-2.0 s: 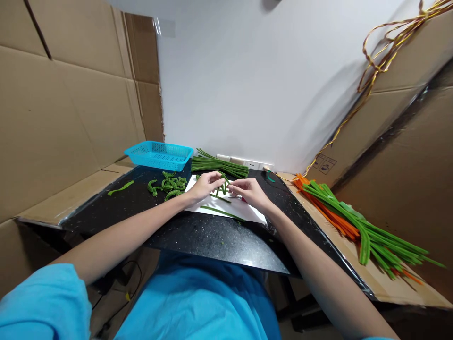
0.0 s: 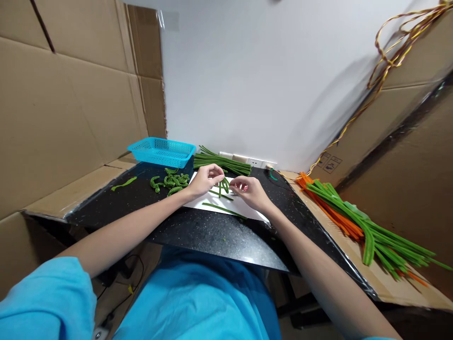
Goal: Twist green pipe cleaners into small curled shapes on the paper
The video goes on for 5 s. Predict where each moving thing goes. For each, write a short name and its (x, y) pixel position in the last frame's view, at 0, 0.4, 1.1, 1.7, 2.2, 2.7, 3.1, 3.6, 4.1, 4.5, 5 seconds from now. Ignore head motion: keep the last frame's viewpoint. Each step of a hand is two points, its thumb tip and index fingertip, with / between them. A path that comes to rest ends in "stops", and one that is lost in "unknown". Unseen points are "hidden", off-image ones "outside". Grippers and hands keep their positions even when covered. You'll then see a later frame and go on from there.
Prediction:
green pipe cleaner leaf: (224, 185) (224, 186) (226, 187) (228, 186) (227, 185) (226, 184) (227, 182) (230, 177) stops
left hand: (227, 177)/(223, 177) (228, 177)/(224, 177) (229, 180)/(229, 177) (228, 186)/(234, 181) (228, 182)/(230, 178) (229, 182)/(230, 179) (229, 180)/(228, 180) (229, 180)/(227, 176) (230, 183)/(234, 181) (227, 181)/(230, 181) (230, 177)/(227, 181)
right hand: (230, 187)/(230, 188) (227, 188)/(230, 193) (230, 185)/(232, 188) (230, 185)/(233, 191) (228, 182)/(229, 185) (226, 187)/(225, 182) (227, 188)/(224, 181) (232, 181)/(230, 179) (232, 181)/(234, 179) (231, 181)/(232, 179) (235, 179)/(235, 178)

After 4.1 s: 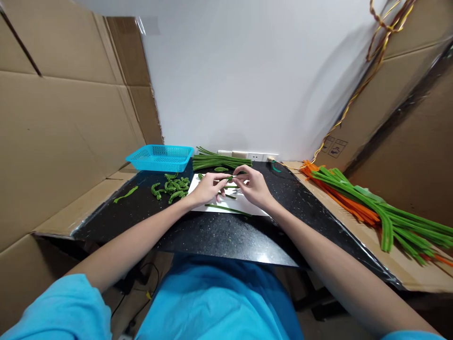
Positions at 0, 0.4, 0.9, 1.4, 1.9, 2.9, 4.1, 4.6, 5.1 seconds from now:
left hand: (231, 181)/(234, 179) (227, 180)/(230, 179) (229, 176)/(227, 180) (233, 179)/(229, 183) (232, 182)/(226, 185) (231, 182)/(228, 183) (233, 181)/(232, 182) (230, 181)/(230, 176) (230, 185)/(231, 181)

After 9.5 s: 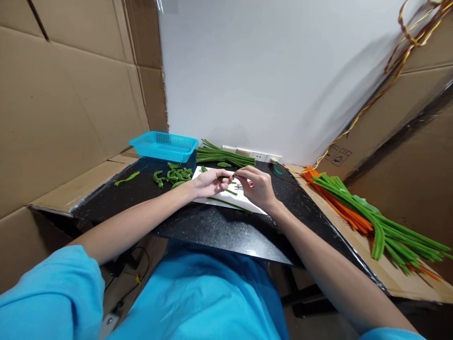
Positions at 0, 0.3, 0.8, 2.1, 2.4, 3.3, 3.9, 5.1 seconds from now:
left hand: (231, 175)/(231, 177) (235, 178)/(233, 179) (233, 177)/(233, 181) (231, 178)/(229, 182) (233, 174)/(230, 182) (235, 179)/(229, 188) (236, 179)/(230, 186) (232, 169)/(228, 177)
right hand: (236, 175)/(232, 178) (233, 176)/(235, 179) (233, 179)/(235, 180) (230, 173)/(233, 181) (234, 173)/(234, 178) (232, 174)/(232, 184) (239, 171)/(243, 182) (234, 175)/(238, 179)

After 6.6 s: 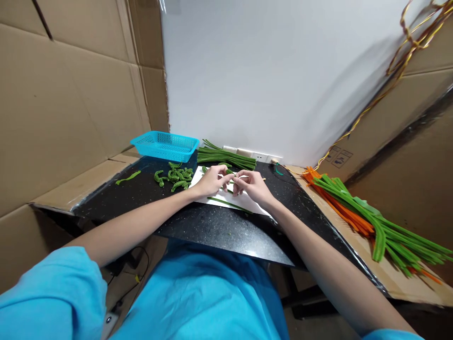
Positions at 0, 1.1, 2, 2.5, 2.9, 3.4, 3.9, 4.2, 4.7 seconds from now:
green pipe cleaner leaf: (232, 175) (241, 166) (235, 173) (236, 176) (236, 175) (238, 171) (232, 177) stops
left hand: (239, 175)/(229, 179) (234, 168)/(232, 174) (237, 175)/(232, 175) (236, 178)/(233, 179) (235, 176)/(232, 177) (240, 183)/(239, 186) (233, 187)/(232, 193) (234, 184)/(236, 184) (240, 180)/(236, 184)
right hand: (230, 177)/(235, 182) (246, 170)/(243, 171) (235, 175)/(236, 177) (234, 179)/(235, 180) (233, 178)/(235, 178) (238, 172)/(240, 174) (234, 181)/(233, 183) (237, 181)/(237, 182) (239, 182)/(237, 185)

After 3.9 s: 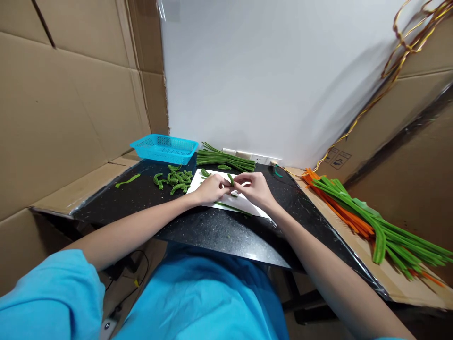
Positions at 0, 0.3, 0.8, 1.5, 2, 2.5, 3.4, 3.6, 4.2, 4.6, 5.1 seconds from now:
green pipe cleaner leaf: (231, 179) (234, 178) (232, 177) (231, 174) (233, 175) (235, 173) (235, 172) (236, 172) (238, 171) (237, 168) (239, 173)
left hand: (232, 189)/(231, 195) (233, 186)/(235, 186) (238, 182)/(235, 186) (238, 180)/(232, 183) (240, 182)/(234, 183) (238, 180)/(235, 183) (240, 180)/(232, 181) (239, 180)/(232, 181) (241, 176)/(233, 181) (241, 179)/(234, 184) (241, 180)/(237, 185)
right hand: (233, 183)/(232, 185) (236, 183)/(236, 185) (238, 184)/(236, 187) (238, 182)/(235, 184) (237, 182)/(236, 185) (237, 180)/(237, 185) (236, 177)/(236, 180) (234, 179)/(236, 183) (236, 177)/(238, 181) (242, 168)/(240, 174) (242, 169)/(242, 179)

